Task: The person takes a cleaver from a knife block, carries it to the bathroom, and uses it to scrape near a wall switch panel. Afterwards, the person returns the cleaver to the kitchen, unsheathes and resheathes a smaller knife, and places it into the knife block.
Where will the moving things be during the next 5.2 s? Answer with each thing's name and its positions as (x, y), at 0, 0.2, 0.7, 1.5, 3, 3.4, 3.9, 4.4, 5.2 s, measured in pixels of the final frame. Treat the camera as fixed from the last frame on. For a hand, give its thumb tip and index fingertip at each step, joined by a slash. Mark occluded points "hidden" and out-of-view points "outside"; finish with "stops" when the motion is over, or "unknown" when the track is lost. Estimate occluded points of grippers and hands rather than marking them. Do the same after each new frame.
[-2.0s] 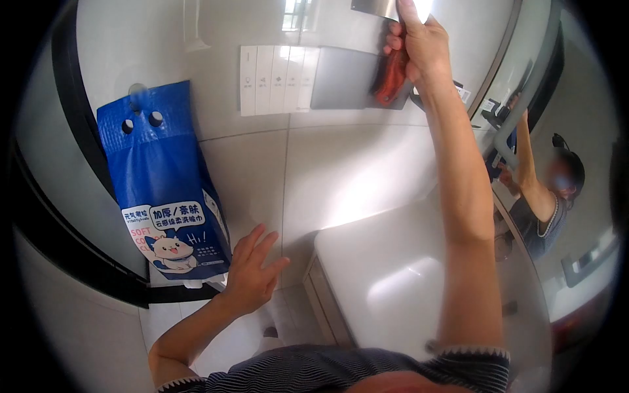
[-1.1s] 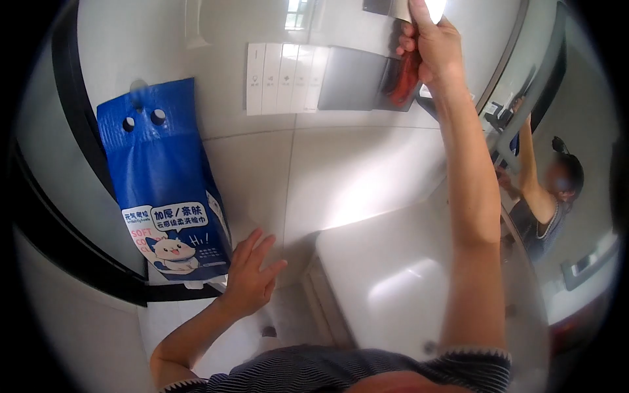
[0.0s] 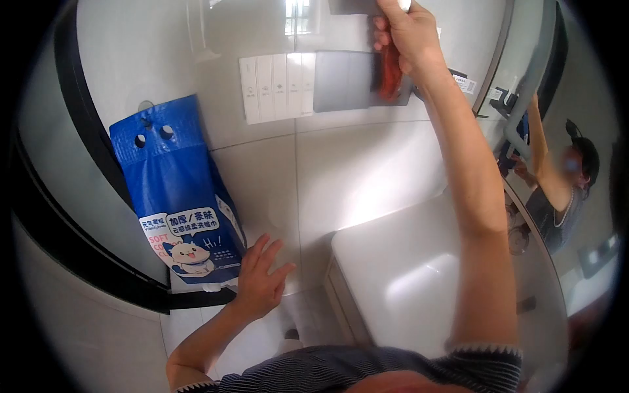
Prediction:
cleaver with red-brown handle: (386, 17) (387, 16) (387, 15) (396, 13) (479, 124) (481, 241) (462, 340) outside outside
left hand: (280, 276)/(292, 268) (280, 277)/(292, 269) (282, 277)/(293, 269) (280, 279)/(290, 272) (313, 305)/(326, 299) (341, 308)/(355, 304) (404, 340)/(435, 344) (443, 383)/(446, 382) outside

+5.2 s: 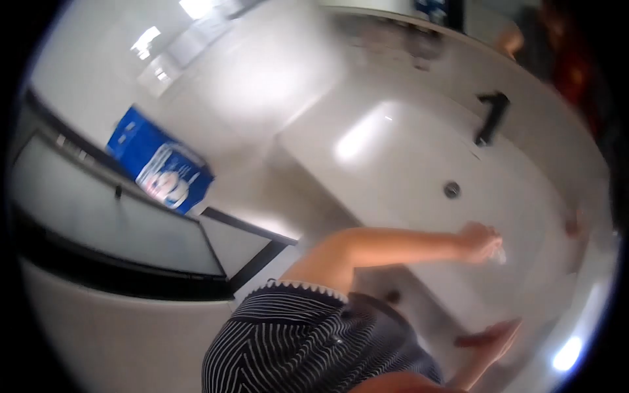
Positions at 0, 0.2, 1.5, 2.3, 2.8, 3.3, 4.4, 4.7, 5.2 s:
cleaver with red-brown handle: (511, 322) (481, 261) (414, 170) (404, 148) (401, 148) (396, 140) (336, 110) (386, 139) (337, 84)
crumpled white tissue: (497, 252) (322, 102) hidden hidden hidden hidden (183, 149) (240, 143) (249, 179)
left hand: (489, 247)/(493, 243) (341, 116)/(344, 107) (151, 19)/(150, 18) (144, 35)/(146, 34) (144, 37)/(145, 38) (149, 34)/(151, 34) (218, 148)/(223, 147) (264, 148)/(274, 142) (277, 189)/(283, 187)
right hand: (519, 320)/(509, 324) (487, 258)/(480, 268) (412, 176)/(409, 190) (404, 166)/(403, 179) (402, 166)/(401, 179) (397, 164)/(396, 176) (336, 131)/(338, 148) (386, 160)/(383, 179) (337, 108)/(340, 122)

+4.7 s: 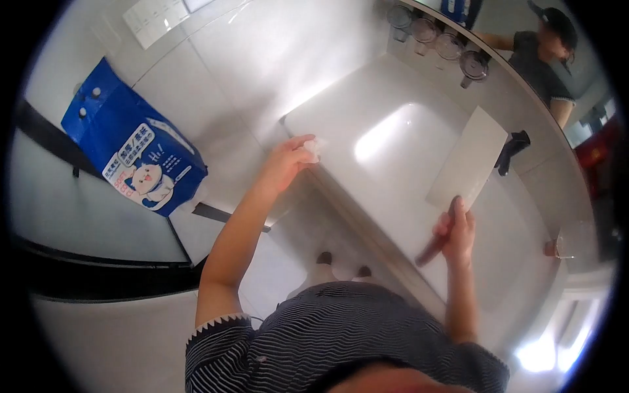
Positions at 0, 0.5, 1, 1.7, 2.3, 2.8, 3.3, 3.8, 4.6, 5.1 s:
cleaver with red-brown handle: (464, 175) (445, 109) outside outside outside outside outside outside outside outside
crumpled white tissue: (313, 150) (315, 194) (260, 220) (264, 214) (260, 212) stops
left hand: (311, 148)/(316, 140) (314, 198)/(316, 194) (262, 223)/(263, 219) (266, 216)/(267, 218) (262, 212)/(263, 213) (260, 210)/(262, 212) (262, 208)/(262, 214) (261, 213)/(262, 215) stops
right hand: (462, 196)/(453, 211) (443, 137)/(434, 149) outside outside outside outside outside outside unknown

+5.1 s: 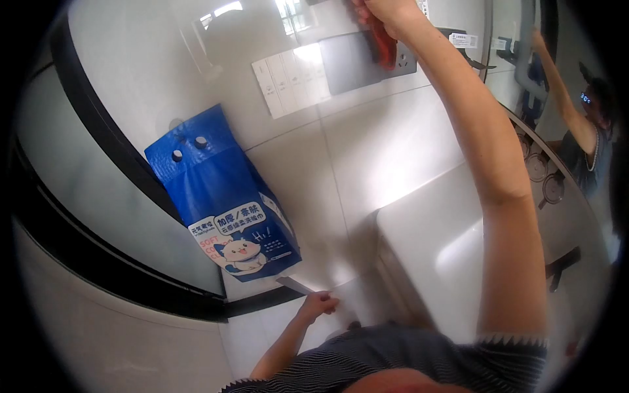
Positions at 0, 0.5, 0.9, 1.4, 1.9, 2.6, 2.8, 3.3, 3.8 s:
cleaver with red-brown handle: (364, 10) (369, 13) (359, 13) (354, 10) (348, 9) (349, 8) (391, 36) (474, 188) (496, 194)
crumpled white tissue: (335, 298) (334, 297) (335, 297) (334, 296) (327, 299) (321, 300) (324, 294) outside hidden
left hand: (337, 300)/(336, 302) (337, 300)/(335, 303) (337, 300)/(336, 301) (336, 298)/(334, 301) (329, 302)/(329, 302) (322, 302)/(322, 301) (326, 302)/(326, 289) (304, 2)/outside (292, 12)/(293, 7)
right hand: outside outside outside/(354, 1) outside outside outside/(351, 4) (393, 30)/(394, 51) (471, 223)/(464, 232) (493, 228)/(486, 238)

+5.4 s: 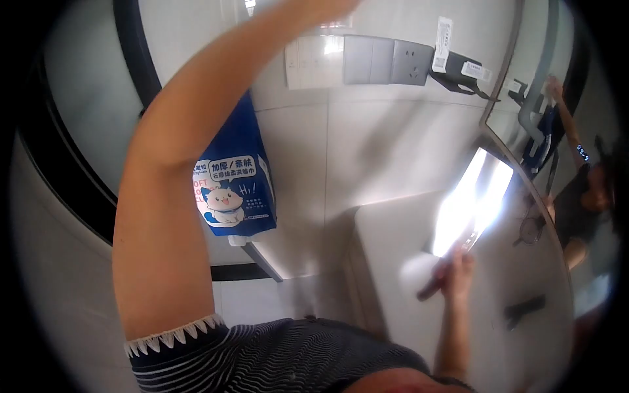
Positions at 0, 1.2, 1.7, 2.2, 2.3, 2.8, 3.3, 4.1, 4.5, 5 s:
cleaver with red-brown handle: (470, 211) (462, 352) outside outside outside hidden hidden hidden hidden hidden
crumpled white tissue: hidden (418, 350) outside outside outside hidden hidden hidden hidden hidden
left hand: (351, 2)/outside (425, 339)/(430, 341) outside outside outside unknown
right hand: (456, 244)/(447, 255) (456, 361)/(442, 366) outside outside outside unknown

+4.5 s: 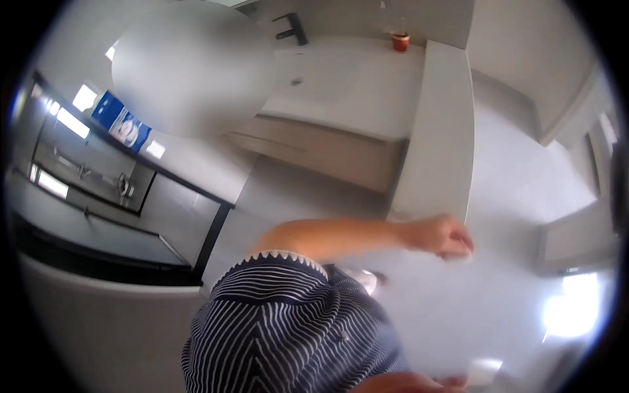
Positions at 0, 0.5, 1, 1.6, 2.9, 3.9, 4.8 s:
cleaver with red-brown handle: (480, 373) outside outside hidden hidden hidden hidden
crumpled white tissue: (460, 255) (441, 181) hidden hidden hidden hidden hidden
left hand: (466, 251)/(468, 253) (434, 189)/(440, 172) (489, 311)/(501, 307) outside unknown
right hand: (462, 355)/(456, 360) (460, 383)/(456, 387) outside unknown

